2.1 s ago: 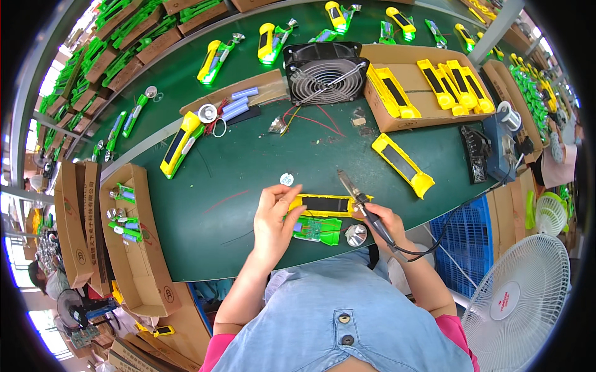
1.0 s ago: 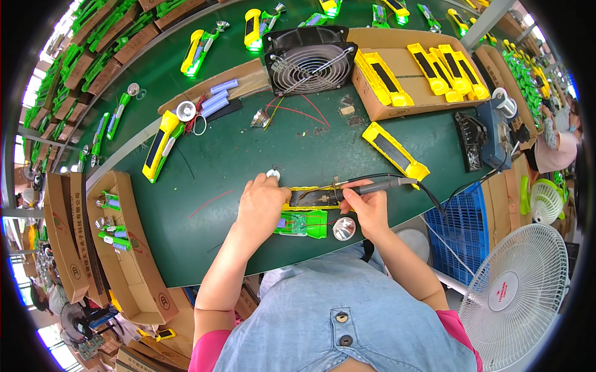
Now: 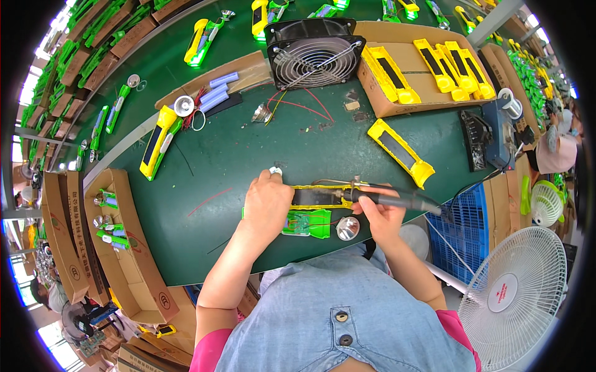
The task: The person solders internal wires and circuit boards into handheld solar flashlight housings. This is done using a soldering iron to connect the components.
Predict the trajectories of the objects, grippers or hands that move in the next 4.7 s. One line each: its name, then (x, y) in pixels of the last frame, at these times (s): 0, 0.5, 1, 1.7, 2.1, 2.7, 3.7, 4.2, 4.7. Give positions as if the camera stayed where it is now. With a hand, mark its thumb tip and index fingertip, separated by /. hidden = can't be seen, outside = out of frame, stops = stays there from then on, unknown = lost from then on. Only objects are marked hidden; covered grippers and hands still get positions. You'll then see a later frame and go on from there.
soldering iron: (377, 198) (381, 200) (380, 201) (364, 201) (387, 189) (384, 192) (342, 214) (366, 211) (383, 230)
yellow solar flashlight cover: (315, 196) (320, 197) (321, 196) (304, 196) (303, 196) (302, 196) (305, 178) stops
green flashlight housing with battery: (295, 222) (295, 222) (295, 222) (295, 222) (295, 222) (295, 222) (306, 221) (303, 208) (303, 208)
left hand: (283, 198)/(284, 198) (281, 198)/(284, 195) (301, 206)/(300, 202) (310, 202)/(313, 201) (308, 202)/(309, 200) (308, 201)/(309, 200) (293, 214)/(281, 223) (300, 226)/(306, 214) (305, 227)/(314, 217)
right hand: (360, 199)/(361, 189) (362, 211)/(376, 184) (361, 211)/(374, 183) (350, 210)/(356, 190) (375, 192)/(376, 183) (367, 195)/(369, 187) (329, 236)/(339, 197) (349, 223)/(359, 195) (370, 229)/(375, 218)

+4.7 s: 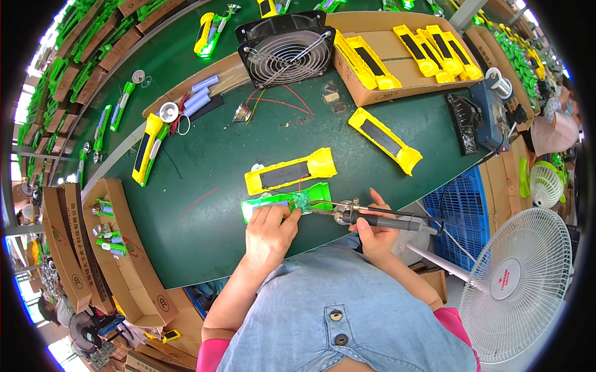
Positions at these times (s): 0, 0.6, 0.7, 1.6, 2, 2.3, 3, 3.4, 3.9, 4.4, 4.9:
soldering iron: (372, 220) (367, 219) (367, 220) (412, 165) (402, 173) (378, 188) (383, 184) (371, 180) (378, 180) (378, 194) (374, 194)
yellow solar flashlight cover: (290, 173) (290, 173) (290, 173) (287, 177) (284, 188) (174, 34) (203, 33) stops
green flashlight housing with battery: (289, 203) (288, 203) (288, 204) (290, 202) (294, 202) (190, 33) (212, 38) stops
yellow solar flashlight cover: (385, 139) (385, 139) (385, 139) (383, 137) (368, 149) (342, 163) (346, 160) (336, 159) stops
green flashlight housing with battery: (104, 208) (104, 208) (104, 208) (104, 208) (104, 208) (104, 208) (104, 208) (101, 208) (126, 215) (289, 210) (285, 205)
left hand: (293, 222)/(300, 211) (293, 221)/(300, 214) (293, 222)/(300, 214) (247, 190)/(249, 175) (267, 211)/(249, 201) (182, 64)/(161, 60) (107, 179)/(107, 176) (120, 205)/(119, 192) (133, 191)/(108, 168) (277, 213)/(268, 207) (328, 219)/(333, 213)
right hand: (358, 221)/(363, 209) (354, 220)/(360, 208) (354, 221)/(359, 209) (396, 167)/(407, 145) (389, 176)/(396, 154) (370, 187)/(375, 169) (369, 184)/(375, 163) (364, 183)/(369, 163) (369, 183)/(375, 164) (371, 192)/(377, 177) (368, 189)/(369, 174)

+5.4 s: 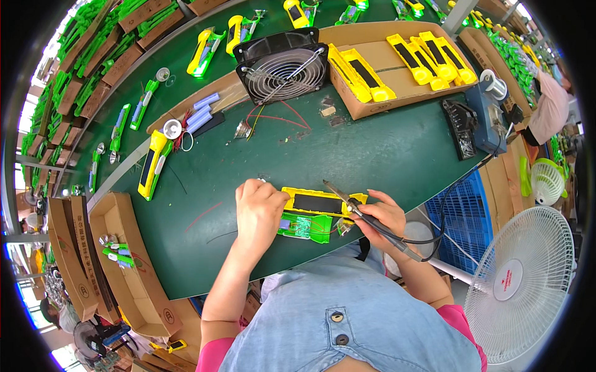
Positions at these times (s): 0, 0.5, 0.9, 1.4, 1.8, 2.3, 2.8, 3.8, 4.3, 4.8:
soldering iron: (372, 221) (362, 196) (361, 197) (381, 210) (380, 206) (380, 210) (375, 207) (382, 196) (382, 200) (343, 216)
yellow solar flashlight cover: (321, 203) (317, 203) (316, 203) (321, 203) (324, 204) (326, 203) (317, 200) (306, 198) stops
left hand: (285, 199)/(286, 197) (289, 201)/(289, 199) (288, 200)/(289, 200) (288, 201)/(289, 201) (287, 202)/(287, 200) (298, 203)/(298, 203) (319, 225)/(322, 221) (310, 204)/(313, 201) stops
right hand: (358, 219)/(361, 207) (349, 197)/(348, 192) (345, 199)/(344, 195) (366, 211)/(370, 199) (363, 222)/(375, 194) (363, 222)/(372, 194) (358, 217)/(365, 189) (368, 200)/(369, 191) (370, 205)/(371, 195) (330, 239)/(341, 203)

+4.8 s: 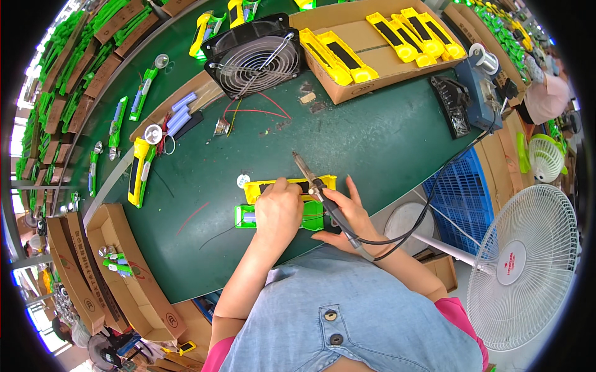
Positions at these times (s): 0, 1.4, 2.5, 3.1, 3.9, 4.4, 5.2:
soldering iron: (331, 206) (372, 214) (384, 205) (403, 195) (434, 98) (350, 47) (403, 34)
yellow solar flashlight cover: (291, 190) (289, 173) (289, 173) (289, 172) (172, 63) (190, 49) (201, 40)
green flashlight housing with battery: (279, 217) (286, 201) (285, 202) (286, 201) (192, 64) (209, 46) (209, 46)
yellow solar flashlight cover: (346, 57) (346, 57) (346, 57) (346, 57) (346, 57) (338, 57) (379, 33)
left hand: (296, 197)/(297, 195) (292, 224)/(296, 210) (291, 221)/(296, 211) (248, 179)/(248, 162) (179, 106)/(155, 99) (203, 70)/(181, 62) (136, 258)/(132, 244)
right hand: (320, 231)/(326, 193) (360, 214)/(363, 202) (371, 203)/(375, 194) (388, 192)/(396, 178) (417, 93)/(421, 79) (340, 75)/(352, 32) (391, 35)/(389, 17)

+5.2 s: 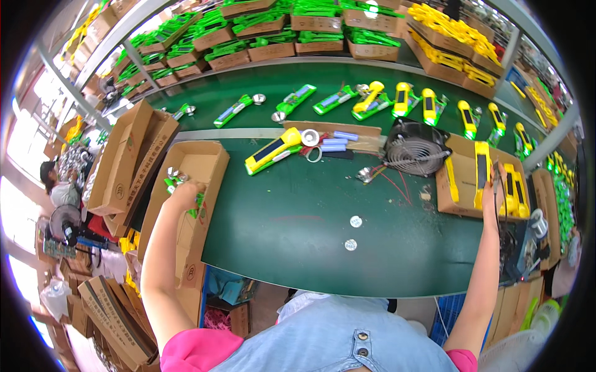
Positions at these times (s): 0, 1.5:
soldering iron: (495, 181) (421, 278)
yellow solar flashlight cover: (482, 174) (408, 250)
green flashlight housing with battery: (189, 193) (375, 263)
left hand: (193, 202)/(201, 191) (366, 283)/(368, 281)
right hand: (489, 178)/(494, 165) (418, 277)/(425, 269)

